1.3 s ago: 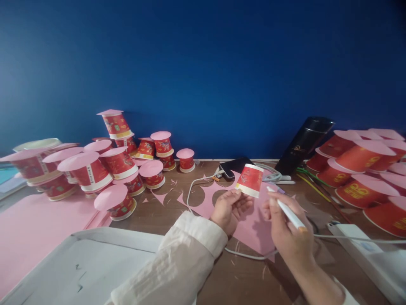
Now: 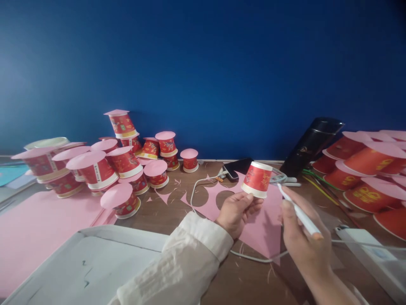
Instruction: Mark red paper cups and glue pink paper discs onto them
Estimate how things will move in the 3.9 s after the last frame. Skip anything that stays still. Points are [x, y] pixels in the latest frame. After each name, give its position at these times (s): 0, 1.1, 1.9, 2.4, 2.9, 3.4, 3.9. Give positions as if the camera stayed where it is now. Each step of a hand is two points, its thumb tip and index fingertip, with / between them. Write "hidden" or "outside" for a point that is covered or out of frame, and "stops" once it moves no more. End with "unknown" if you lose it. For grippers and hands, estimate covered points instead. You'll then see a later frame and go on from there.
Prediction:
white marker with orange end: [301, 213] [284, 215] [290, 212] [296, 215] [291, 213] [289, 212] [291, 216]
left hand: [256, 193]/[257, 194] [257, 195]/[258, 198] [254, 192]/[254, 195] [246, 189]/[248, 192] [245, 189]/[249, 193] [242, 192]/[247, 193] [239, 191]/[245, 193]
right hand: [283, 205]/[283, 189] [268, 208]/[263, 199] [274, 206]/[268, 199] [279, 206]/[273, 200] [274, 206]/[269, 199] stops

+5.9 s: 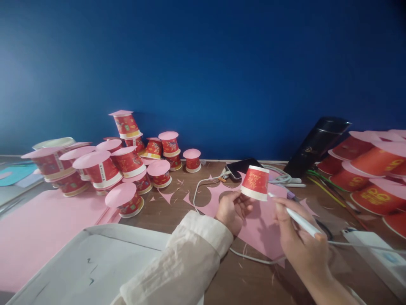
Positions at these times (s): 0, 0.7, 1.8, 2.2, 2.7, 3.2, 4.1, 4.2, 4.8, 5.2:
white marker with orange end: [297, 218] [295, 211] [287, 212] [287, 211] [288, 210] [285, 211] [283, 214] stops
left hand: [240, 191]/[244, 190] [244, 190]/[251, 193] [258, 193]/[258, 198] [257, 192]/[257, 196] [255, 192]/[257, 196] [258, 194]/[258, 198] [258, 195]/[261, 202] [257, 197]/[262, 204] [258, 202]/[266, 211] [257, 202]/[262, 212]
right hand: [280, 206]/[275, 200] [273, 201]/[275, 199] [274, 208]/[270, 198] [274, 209]/[268, 199] [275, 207]/[270, 198] [273, 209]/[267, 199] stops

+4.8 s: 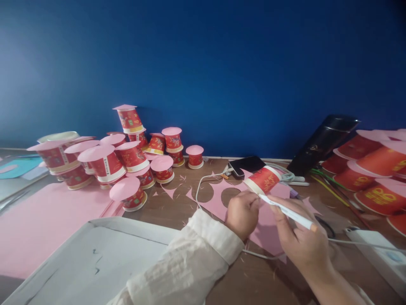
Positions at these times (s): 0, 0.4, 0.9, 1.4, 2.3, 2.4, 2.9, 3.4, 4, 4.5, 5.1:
red paper cup with white rim: [263, 180] [259, 182] [255, 177] [257, 177] [240, 168] [242, 169] [256, 175] [257, 176] [249, 172] [243, 179] [251, 178]
white marker with orange end: [289, 213] [287, 211] [298, 211] [288, 209] [304, 210] [301, 208] [290, 207] [295, 208] [300, 208] [303, 209] [304, 214]
left hand: [261, 199]/[269, 208] [260, 199]/[264, 209] [255, 186]/[256, 189] [257, 187]/[257, 191] [244, 179]/[244, 184] [243, 179]/[243, 184] [252, 183]/[252, 188] [248, 184]/[250, 188] [242, 185]/[245, 187] [245, 193]/[246, 188] [240, 187]/[245, 186]
right hand: [275, 208]/[268, 198] [274, 207]/[269, 197] [284, 206]/[279, 194] [276, 205]/[272, 196] [288, 204]/[291, 189] [286, 204]/[288, 189] [276, 204]/[271, 193] [280, 204]/[274, 195] [285, 203]/[279, 192] [287, 203]/[281, 193] [287, 208]/[280, 198]

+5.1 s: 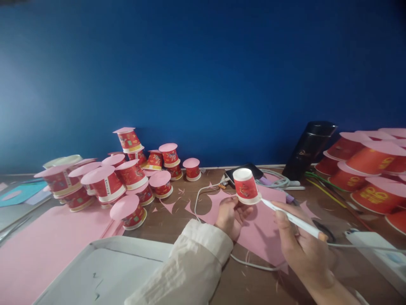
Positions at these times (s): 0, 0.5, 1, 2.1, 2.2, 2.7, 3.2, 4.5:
red paper cup with white rim: [246, 186] [247, 186] [248, 189] [251, 190] [251, 190] [251, 188] [251, 189] [259, 190]
white marker with orange end: [294, 219] [286, 216] [284, 215] [283, 216] [283, 215] [277, 216] [273, 218] [291, 212]
left hand: [237, 196]/[241, 196] [237, 197]/[242, 196] [237, 197]/[242, 195] [240, 198]/[246, 196] [240, 198]/[245, 196] [240, 195]/[247, 195] [242, 194]/[245, 196] [243, 197]/[251, 197]
right hand: [279, 215]/[272, 205] [273, 213]/[266, 204] [271, 211]/[266, 204] [268, 213]/[263, 206] [268, 213]/[263, 205] [265, 215]/[259, 205] [262, 216]/[257, 207] [274, 205]/[276, 202]

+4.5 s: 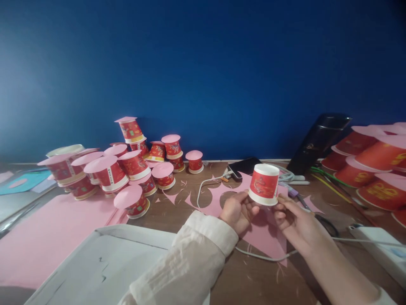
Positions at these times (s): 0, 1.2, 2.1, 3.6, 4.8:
red paper cup with white rim: [264, 184] [260, 178] [261, 182] [256, 179] [221, 151]
white marker with orange end: [296, 206] [294, 213] [287, 212] stops
left hand: [247, 190]/[255, 190] [259, 190]/[260, 195] [262, 195]/[264, 200] [260, 190]/[260, 194] [215, 162]/[215, 164]
right hand: [278, 199]/[280, 196] [277, 207]/[273, 197] [273, 209]/[267, 197] [275, 207]/[271, 198] [274, 210]/[270, 199]

